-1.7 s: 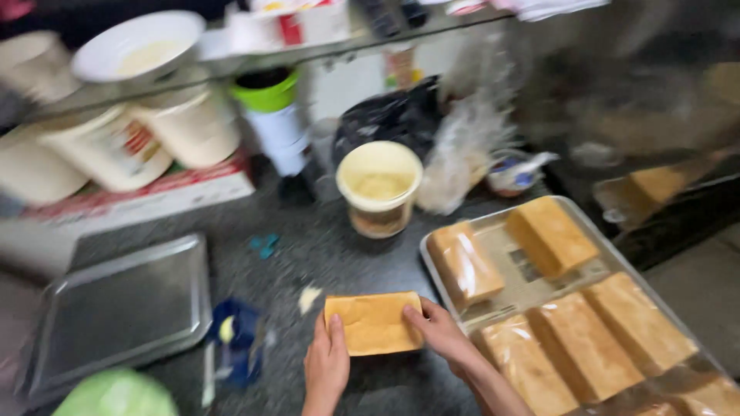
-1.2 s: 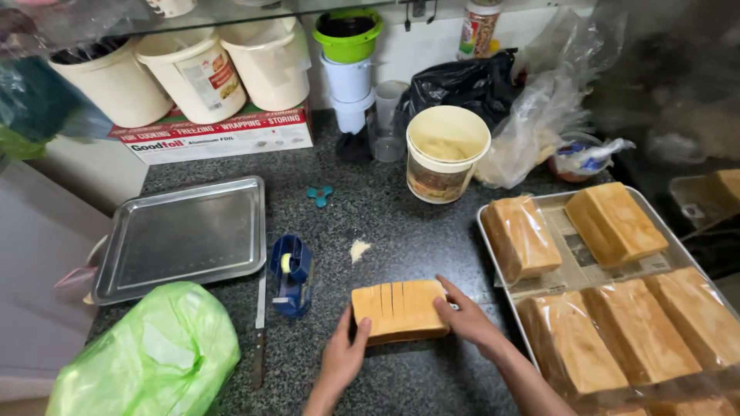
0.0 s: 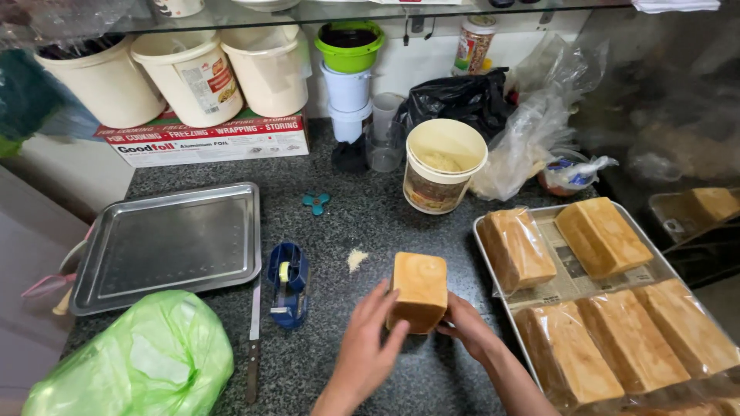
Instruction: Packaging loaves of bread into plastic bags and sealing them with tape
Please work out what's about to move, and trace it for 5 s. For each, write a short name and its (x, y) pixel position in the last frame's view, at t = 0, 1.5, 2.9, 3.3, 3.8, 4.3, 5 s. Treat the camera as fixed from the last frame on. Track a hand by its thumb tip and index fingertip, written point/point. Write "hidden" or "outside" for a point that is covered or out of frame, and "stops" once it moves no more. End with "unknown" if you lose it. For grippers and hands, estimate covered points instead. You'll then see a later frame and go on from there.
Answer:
clear plastic bag: hidden hidden (351, 347) (388, 357) (390, 362) (350, 353) (382, 377)
clear plastic bag: hidden hidden hidden hidden (183, 345) (168, 359) (127, 379)
left hand: (403, 322)/(398, 294) (210, 352)/(186, 333) (255, 305)/(282, 249) (328, 309)/(324, 296) (95, 340)/(100, 333) (177, 338)/(132, 319) (323, 333)/(310, 285)
right hand: (439, 292)/(426, 296) (356, 298)/(351, 312) (350, 279)/(356, 285) (372, 279)/(402, 306) (350, 319)/(379, 330) (353, 318)/(361, 327) (369, 337)/(375, 332)

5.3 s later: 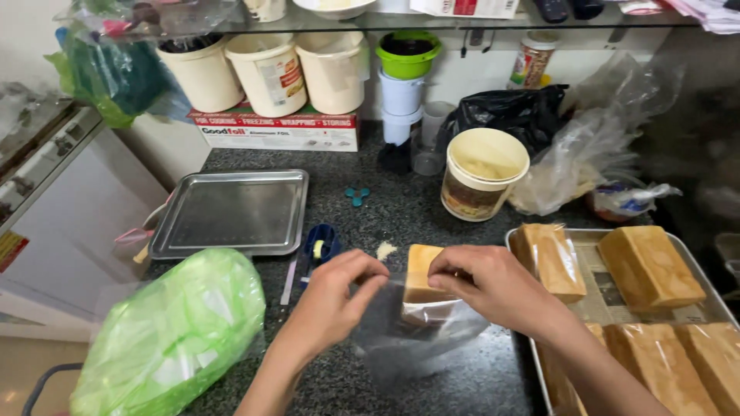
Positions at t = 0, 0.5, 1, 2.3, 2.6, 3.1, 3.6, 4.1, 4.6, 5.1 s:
clear plastic bag: (416, 326) (478, 315) (472, 303) (436, 337) (424, 333) (430, 285) (428, 293) (428, 288) (436, 245) (429, 267)
left hand: (385, 278)/(385, 282) (438, 277)/(418, 297) (436, 218)/(447, 253) (408, 286)/(412, 287) (393, 277)/(395, 281) (410, 253)/(410, 254) (402, 283)/(406, 290) (408, 261)/(416, 264) (375, 262)/(387, 250) (385, 273)/(395, 262)
right hand: (430, 284)/(433, 281) (492, 260)/(499, 279) (509, 248)/(519, 275) (491, 275)/(490, 290) (465, 279)/(470, 291) (458, 257)/(453, 262) (444, 298)/(441, 295) (445, 298)/(444, 292) (498, 271)/(470, 256) (492, 273)/(468, 259)

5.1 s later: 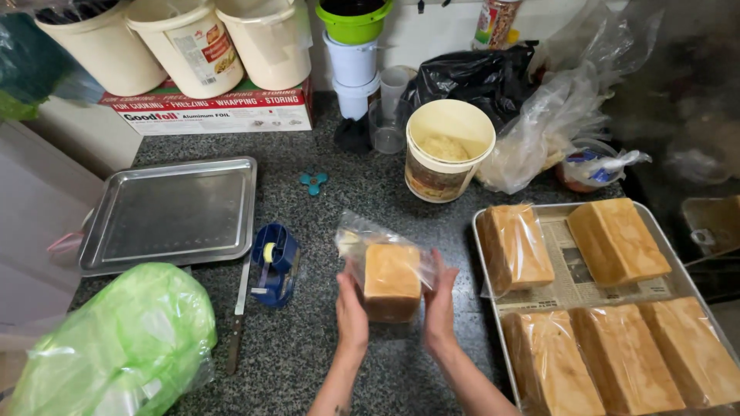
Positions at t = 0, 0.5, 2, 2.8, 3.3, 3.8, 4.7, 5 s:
sliced bread loaf: (392, 281) (392, 284) (388, 298) outside outside (388, 315) (384, 288) (384, 288)
clear plastic bag: (390, 266) (390, 272) (388, 295) outside outside (387, 312) (386, 283) (386, 277)
left hand: (340, 279)/(354, 259) (345, 282)/(363, 269) (349, 311)/(373, 302) outside (291, 376)/(312, 382) (341, 301)/(341, 298) (348, 267)/(350, 263) (346, 259)/(348, 246)
right hand: (455, 271)/(431, 251) (445, 274)/(410, 263) (424, 295)/(390, 288) (305, 400)/outside (387, 349)/(377, 352) (438, 303)/(440, 293) (431, 264)/(415, 219) (434, 263)/(423, 227)

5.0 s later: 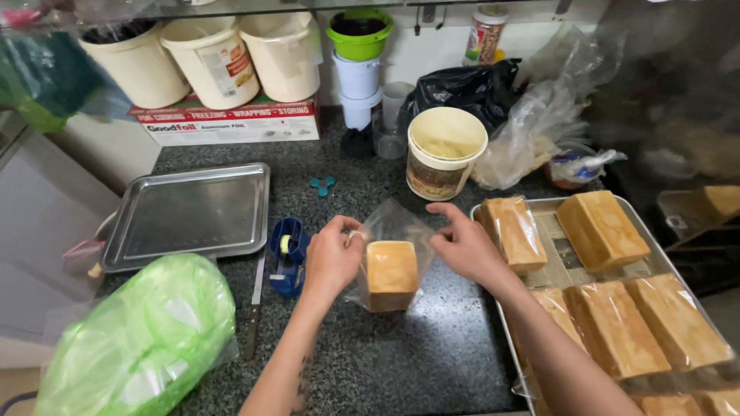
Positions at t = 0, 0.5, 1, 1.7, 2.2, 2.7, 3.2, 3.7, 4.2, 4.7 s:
sliced bread loaf: (391, 275) (391, 275) (391, 275) (391, 275) (387, 276) (387, 275) (387, 275) (386, 273) (384, 264) (385, 261)
clear plastic bag: (393, 257) (389, 254) (389, 254) (389, 254) (388, 256) (386, 258) (387, 253) (386, 254) (382, 243) (383, 245)
left hand: (358, 239)/(358, 229) (350, 297)/(353, 286) (355, 308)/(362, 297) (342, 302)/(352, 288) (353, 299)/(361, 284) (369, 234)/(351, 217) (349, 253)/(324, 230) (376, 269)/(350, 265) (388, 271)/(387, 252) (401, 295)/(395, 270)
right hand: (436, 242)/(425, 211) (433, 274)/(410, 273) (431, 282)/(405, 282) (433, 283)/(412, 277) (431, 275)/(404, 270) (408, 230)/(420, 201) (432, 239)/(447, 205) (395, 263)/(420, 247) (393, 261)/(405, 251) (394, 271)/(392, 257)

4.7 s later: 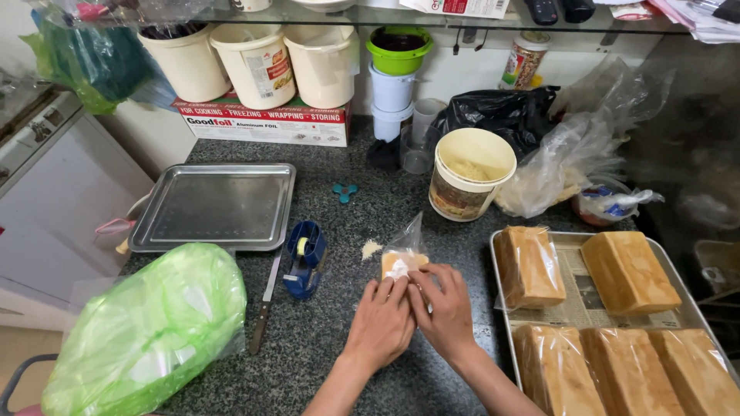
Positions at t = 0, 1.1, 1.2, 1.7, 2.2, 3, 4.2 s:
sliced bread loaf: (404, 275) (401, 289) (402, 288) (400, 291) (399, 291) (406, 280) (374, 288)
clear plastic bag: (404, 259) (401, 279) (402, 279) (399, 286) (399, 289) (406, 278) (374, 285)
left hand: (416, 312)/(413, 286) (402, 229)/(405, 233) (407, 230)/(409, 234) (414, 245)/(417, 244) (417, 258)/(419, 237) (411, 304)/(416, 271) (297, 281)/(287, 270)
right hand: (411, 286)/(411, 272) (401, 298)/(402, 279) (400, 299)/(402, 278) (397, 297)/(399, 278) (388, 309)/(400, 274) (400, 304)/(417, 286) (371, 313)/(370, 269)

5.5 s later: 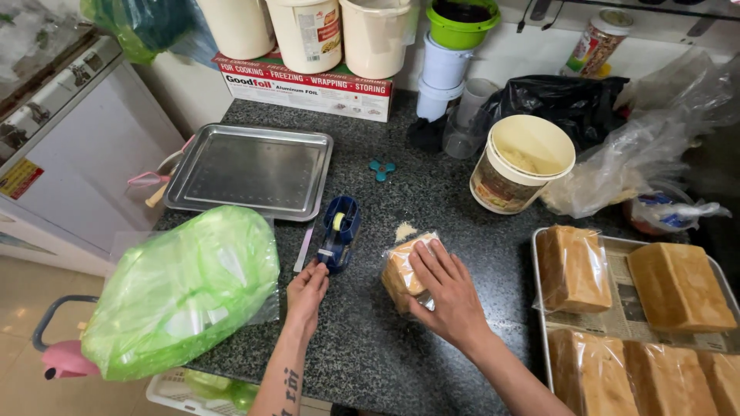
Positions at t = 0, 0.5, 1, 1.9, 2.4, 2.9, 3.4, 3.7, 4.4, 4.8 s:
sliced bread loaf: (408, 273) (408, 273) (411, 268) (414, 267) (414, 267) (412, 264) (421, 271) (435, 274) (666, 303) (644, 282)
clear plastic bag: (408, 270) (408, 270) (411, 266) (414, 265) (414, 264) (412, 261) (421, 269) (435, 272) (666, 303) (644, 282)
strip of clear tape: (325, 254) (282, 259) (391, 276) (399, 278) (397, 281) (397, 284) hidden hidden hidden hidden
left hand: (323, 266)/(326, 268) (311, 264)/(308, 273) (392, 266)/(394, 273) (403, 267)/(393, 281) (390, 276)/(394, 280) (393, 274)/(394, 279) (395, 281)/(381, 250) (411, 293)/(405, 262) (456, 276)/(459, 260) (424, 305)/(420, 289)
right hand: (407, 298)/(410, 254) (407, 298)/(410, 255) (405, 298)/(408, 255) (405, 298)/(407, 257) (406, 299)/(403, 261) (406, 299)/(401, 262) (401, 310)/(465, 269) (410, 299)/(461, 264) (691, 288)/(669, 285) (668, 263)/(664, 267)

